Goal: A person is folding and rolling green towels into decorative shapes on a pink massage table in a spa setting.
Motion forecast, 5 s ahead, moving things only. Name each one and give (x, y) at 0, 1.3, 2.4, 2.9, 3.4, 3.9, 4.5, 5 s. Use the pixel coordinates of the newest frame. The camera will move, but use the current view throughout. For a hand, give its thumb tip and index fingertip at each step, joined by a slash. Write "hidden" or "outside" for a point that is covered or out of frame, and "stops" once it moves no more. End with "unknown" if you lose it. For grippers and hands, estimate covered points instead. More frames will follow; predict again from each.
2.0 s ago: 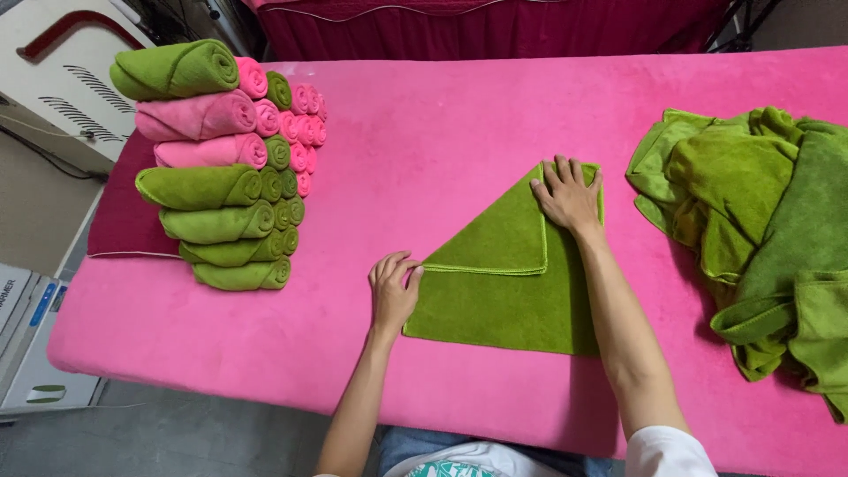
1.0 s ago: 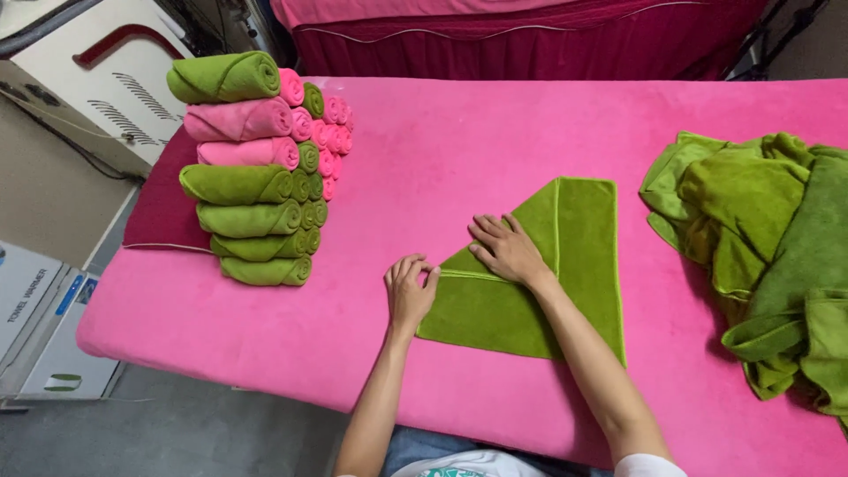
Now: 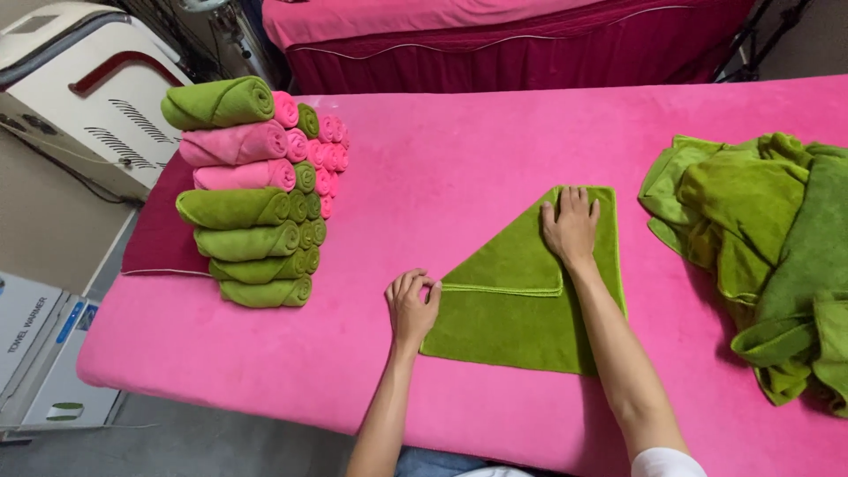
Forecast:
green towel: (534, 288) (534, 288) (541, 288) (535, 285) (543, 281) (537, 283) (519, 279) (515, 271)
left hand: (439, 285)/(432, 287) (558, 337)/(550, 328) (611, 280)/(612, 259) (644, 250)/(659, 229) (620, 264)/(627, 254) (554, 327)/(559, 301) (512, 387)/(503, 351) (485, 378)/(483, 353)
right hand: (545, 202)/(564, 187) (702, 311)/(669, 291) (643, 341)/(624, 323) (647, 347)/(627, 321) (661, 333)/(666, 313) (629, 305)/(655, 285) (579, 265)/(609, 247) (522, 235)/(542, 219)

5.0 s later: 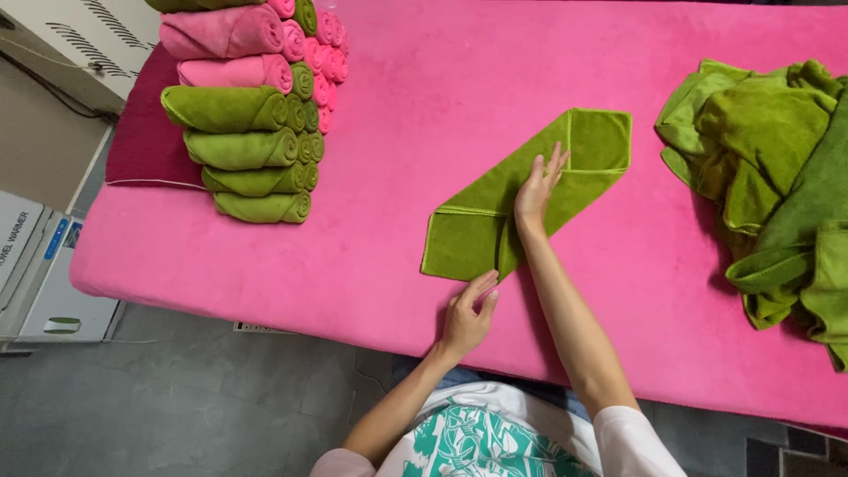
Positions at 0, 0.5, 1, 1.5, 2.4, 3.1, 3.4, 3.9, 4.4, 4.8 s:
left hand: (496, 292)/(495, 269) (508, 170)/(499, 155) (506, 150)/(503, 139) (507, 153)/(498, 142) (505, 258)/(501, 238) (507, 273)/(495, 247) (508, 283)/(492, 252) (512, 297)/(504, 242) (483, 272)/(494, 257) (484, 280)/(491, 271)
right hand: (541, 155)/(562, 140) (548, 143)/(560, 136) (616, 128)/(627, 116) (569, 155)/(584, 130) (506, 186)/(510, 159) (491, 181)/(494, 156) (491, 178)/(496, 157) (541, 210)/(538, 186) (542, 243)/(535, 202) (549, 231)/(541, 191)

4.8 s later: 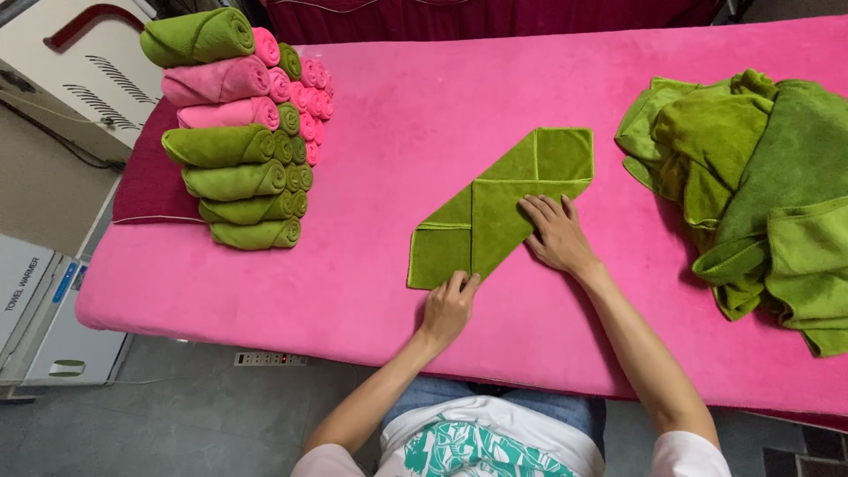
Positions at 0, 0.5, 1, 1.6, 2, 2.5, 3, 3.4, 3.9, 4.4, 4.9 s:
green towel: (500, 209) (495, 214) (513, 212) (492, 228) (501, 220) (515, 208) (513, 217) (515, 217) (522, 204) (519, 184) (519, 184)
left hand: (471, 287)/(478, 279) (463, 288)/(472, 280) (421, 254)/(431, 251) (513, 126)/(517, 127) (544, 123)/(542, 129) (486, 209)/(467, 190) (506, 289)/(467, 249) (481, 191)/(464, 169) (519, 110)/(505, 89) (469, 125)/(467, 114) (473, 184)/(472, 146)
right hand: (529, 237)/(518, 200) (530, 230)/(522, 218) (511, 246)/(511, 233) (514, 209)/(515, 214) (529, 199)/(527, 207) (538, 196)/(539, 203) (536, 241)/(548, 235) (549, 182)/(562, 176) (551, 125)/(554, 111) (538, 134)/(537, 120) (501, 156)/(517, 145)

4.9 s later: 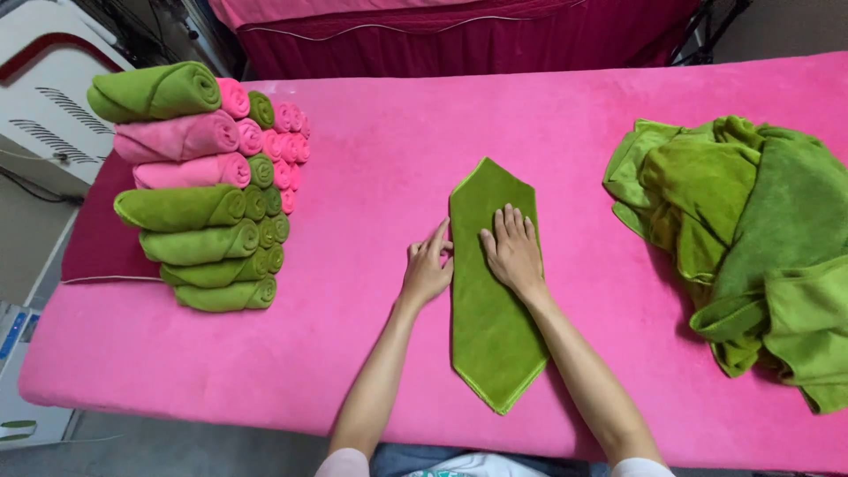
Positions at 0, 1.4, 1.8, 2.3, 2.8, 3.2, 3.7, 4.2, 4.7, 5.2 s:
left hand: (451, 260)/(449, 218) (493, 238)/(479, 216) (487, 229)/(478, 207) (492, 236)/(481, 206) (480, 219)/(471, 194) (481, 219)/(466, 192) (479, 218)/(463, 188) (477, 213)/(461, 190) (471, 210)/(455, 183) (471, 211)/(461, 189)
right hand: (481, 230)/(498, 214) (498, 209)/(505, 189) (484, 182)/(486, 165) (490, 155)/(493, 134) (488, 193)/(490, 176) (483, 182)/(495, 162) (480, 176)/(496, 158) (491, 189)/(518, 170) (482, 188)/(490, 167) (478, 178)/(494, 159)

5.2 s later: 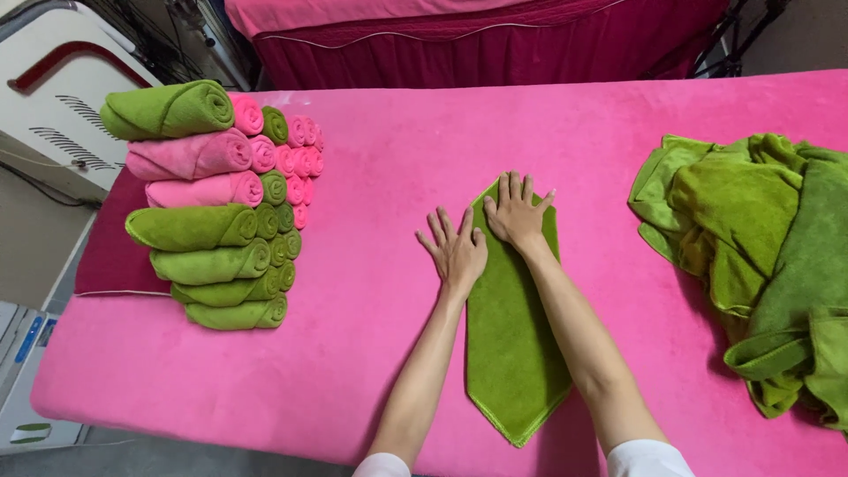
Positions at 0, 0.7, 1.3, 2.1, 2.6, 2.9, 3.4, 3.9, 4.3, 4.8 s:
left hand: (478, 231)/(468, 208) (476, 230)/(466, 207) (475, 230)/(466, 207) (476, 230)/(467, 207) (477, 230)/(468, 207) (477, 231)/(468, 208) (477, 231)/(468, 208) (482, 250)/(483, 230) (478, 315)/(481, 287) (499, 287)/(496, 264)
right hand: (486, 197)/(503, 176) (484, 196)/(505, 173) (485, 197)/(505, 173) (485, 198)/(505, 173) (503, 206)/(514, 185) (482, 213)/(488, 190) (495, 224)/(498, 202) (493, 226)/(493, 211) (500, 304)/(497, 280) (535, 227)/(537, 216)

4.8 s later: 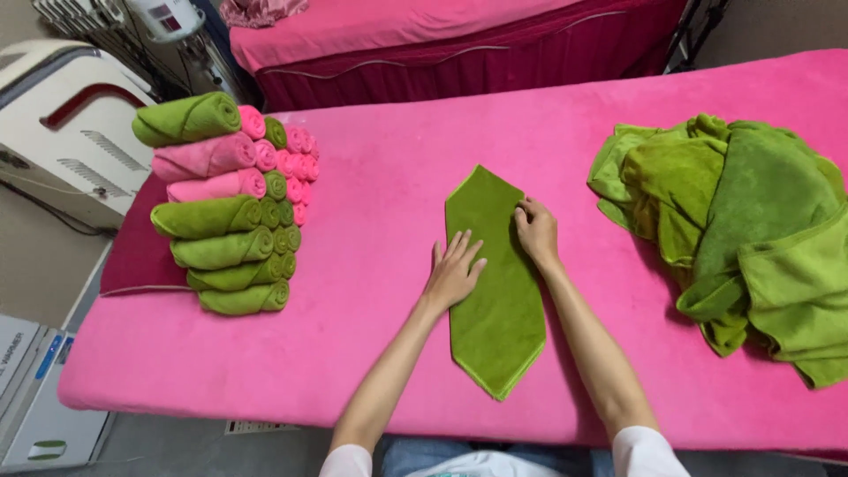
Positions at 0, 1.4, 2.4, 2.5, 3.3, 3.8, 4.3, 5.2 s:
left hand: (486, 261)/(483, 242) (501, 321)/(497, 296) (530, 193)/(515, 175) (529, 191)/(516, 175) (518, 360)/(524, 343) (507, 378)/(504, 367) (520, 414)/(508, 372) (505, 382)/(505, 379)
right hand: (516, 207)/(518, 199) (512, 250)/(508, 238) (535, 287)/(528, 275) (537, 286)/(530, 274) (547, 323)/(530, 310) (538, 383)/(522, 349) (531, 384)/(532, 376) (526, 382)/(528, 379)

